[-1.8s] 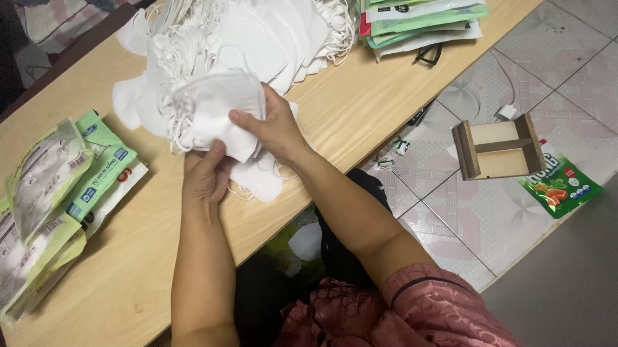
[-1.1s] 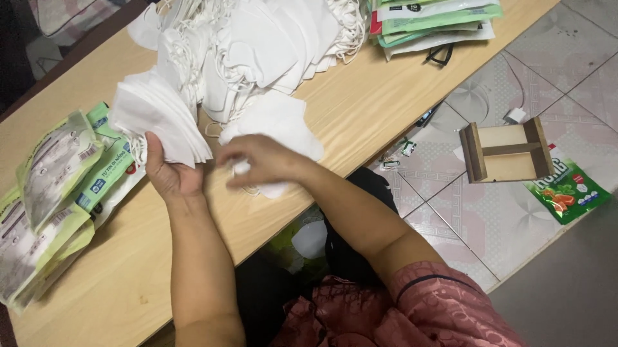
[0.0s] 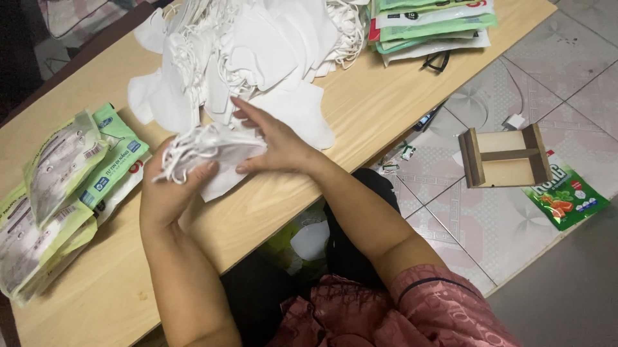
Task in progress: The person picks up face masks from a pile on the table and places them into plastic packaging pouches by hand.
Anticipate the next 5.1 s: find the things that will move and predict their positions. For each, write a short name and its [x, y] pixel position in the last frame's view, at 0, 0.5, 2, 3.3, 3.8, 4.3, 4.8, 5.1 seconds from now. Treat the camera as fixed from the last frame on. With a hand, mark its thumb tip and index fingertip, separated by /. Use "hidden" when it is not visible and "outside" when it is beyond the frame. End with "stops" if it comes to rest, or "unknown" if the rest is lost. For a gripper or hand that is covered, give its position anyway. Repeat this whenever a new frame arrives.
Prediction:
stack of white face masks: [210, 157] [208, 172] [204, 169] [269, 88] [254, 88] [264, 94] [296, 119] [323, 99]
yellow-green plastic mask pouch: hidden hidden hidden outside outside outside [259, 37] [202, 101]
left hand: [224, 167]/[200, 136] [228, 186]/[157, 146] [228, 191]/[200, 178] [381, 8]/[382, 15] outside outside outside [166, 176]/[157, 169]
right hand: [237, 178]/[233, 99] [238, 180]/[224, 152] [227, 174]/[220, 143] [265, 110]/[267, 96] [387, 168]/[383, 154] [300, 120]/[300, 112] [289, 116]/[289, 114] [295, 112]/[299, 102]

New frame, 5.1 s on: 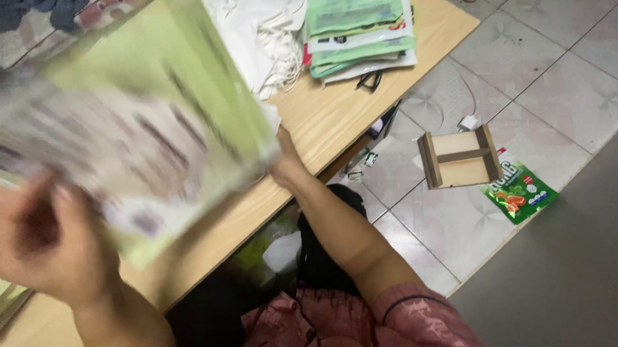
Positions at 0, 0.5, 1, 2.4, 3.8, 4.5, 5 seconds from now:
stack of white face masks: [271, 118] [264, 149] [252, 156] [200, 241] [156, 266] [172, 305] [186, 298]
yellow-green plastic mask pouch: [145, 130] [148, 243] [142, 244] [132, 256] [170, 272] [161, 288] [178, 277]
left hand: [115, 206]/[104, 200] [107, 260]/[98, 249] [196, 229]/[168, 217] [172, 242]/[167, 237] [189, 274]/[168, 265] [131, 299]/[127, 300] [136, 295]/[136, 297]
right hand: [243, 133]/[250, 121] [273, 161]/[284, 146] [263, 171]/[269, 155] [209, 231]/[203, 215] [207, 272]/[213, 266] [210, 246]/[202, 213] [206, 262]/[203, 252]

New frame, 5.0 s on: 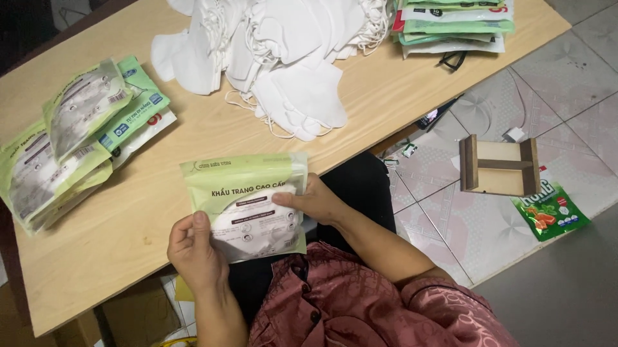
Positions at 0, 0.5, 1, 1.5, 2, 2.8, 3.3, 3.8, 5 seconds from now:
stack of white face masks: [253, 227] [251, 215] [73, 267] [8, 158] [15, 177] [15, 177] hidden hidden hidden
yellow-green plastic mask pouch: [247, 206] [251, 193] [57, 252] [3, 155] [19, 167] stops
left hand: [202, 216]/[200, 218] [256, 242]/[242, 220] [95, 281]/[77, 276] [1, 174]/[18, 182] [136, 208]/[137, 198] [240, 163]/[228, 153] [234, 170]/[231, 154] [236, 163]/[231, 153] [235, 168]/[233, 159]
right hand: [274, 198]/[269, 191] [273, 182]/[275, 179] [275, 179]/[271, 168] [283, 184]/[278, 176] [325, 120]/[330, 99] [279, 187]/[276, 177] [330, 120]/[327, 113] [288, 184]/[282, 179] [303, 147]/[298, 141]

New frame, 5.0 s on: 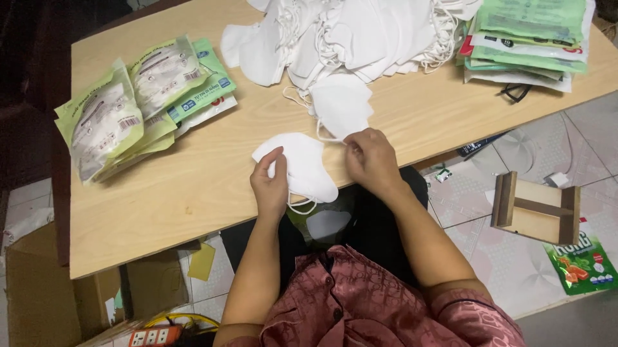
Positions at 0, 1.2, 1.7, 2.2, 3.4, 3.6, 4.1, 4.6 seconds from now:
fanned bunch of white face masks: [266, 45] [266, 45] [266, 45] [266, 45] [326, 71] [375, 86] [365, 83] [356, 50]
left hand: [283, 158]/[282, 149] [278, 161]/[277, 146] [280, 160]/[256, 141] [271, 163]/[269, 149] stops
right hand: [350, 150]/[346, 143] [355, 139]/[351, 131] [316, 186]/[311, 176] [303, 130]/[299, 117] [341, 65]/[345, 65] [380, 68]/[385, 62] [347, 124]/[384, 60] [372, 87]/[382, 44]

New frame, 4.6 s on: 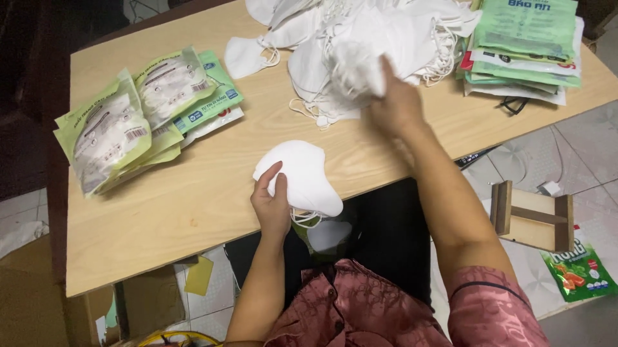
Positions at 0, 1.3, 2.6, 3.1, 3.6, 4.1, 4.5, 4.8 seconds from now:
stack of white face masks: [298, 178] [301, 180] [309, 182] [308, 185] [309, 185] [315, 180] [314, 186] [315, 187]
fanned bunch of white face masks: [362, 66] [380, 117] stops
left hand: [280, 178]/[278, 165] [282, 177]/[280, 166] [286, 175]/[268, 156] [290, 176]/[291, 166] [290, 176]/[292, 166] [290, 174]/[294, 166] [288, 173]/[292, 170] [290, 173]/[294, 174]
right hand: [375, 101]/[385, 60] [391, 137]/[392, 121] [390, 144]/[390, 124] [384, 127]/[383, 124] [358, 137]/[359, 136] [302, 189]/[302, 189] [346, 164]/[353, 148] [366, 156]/[364, 147]

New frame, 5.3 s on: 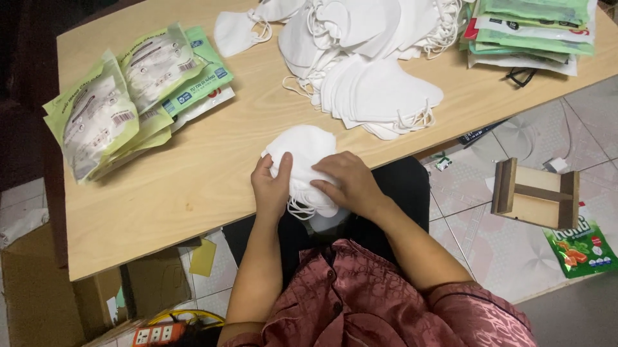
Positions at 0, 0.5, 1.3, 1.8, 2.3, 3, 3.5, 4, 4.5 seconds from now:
stack of white face masks: [305, 168] [314, 167] [311, 165] [321, 168] [320, 168] [313, 168] [277, 138] [276, 101] [289, 109]
left hand: [284, 155]/[286, 150] [290, 160]/[284, 144] [287, 160]/[285, 145] [294, 160]/[286, 146] [291, 159]/[291, 149] [278, 155]/[279, 149] [256, 107]/[265, 103] [298, 122]/[244, 75] [292, 126]/[252, 82]
right hand: [318, 176]/[315, 165] [383, 116]/[380, 106] [332, 152]/[327, 146] [382, 126]/[381, 111] [382, 112]/[380, 102] [360, 146]/[342, 125] [300, 123]/[297, 107] [290, 132]/[293, 98] [306, 131]/[304, 115]

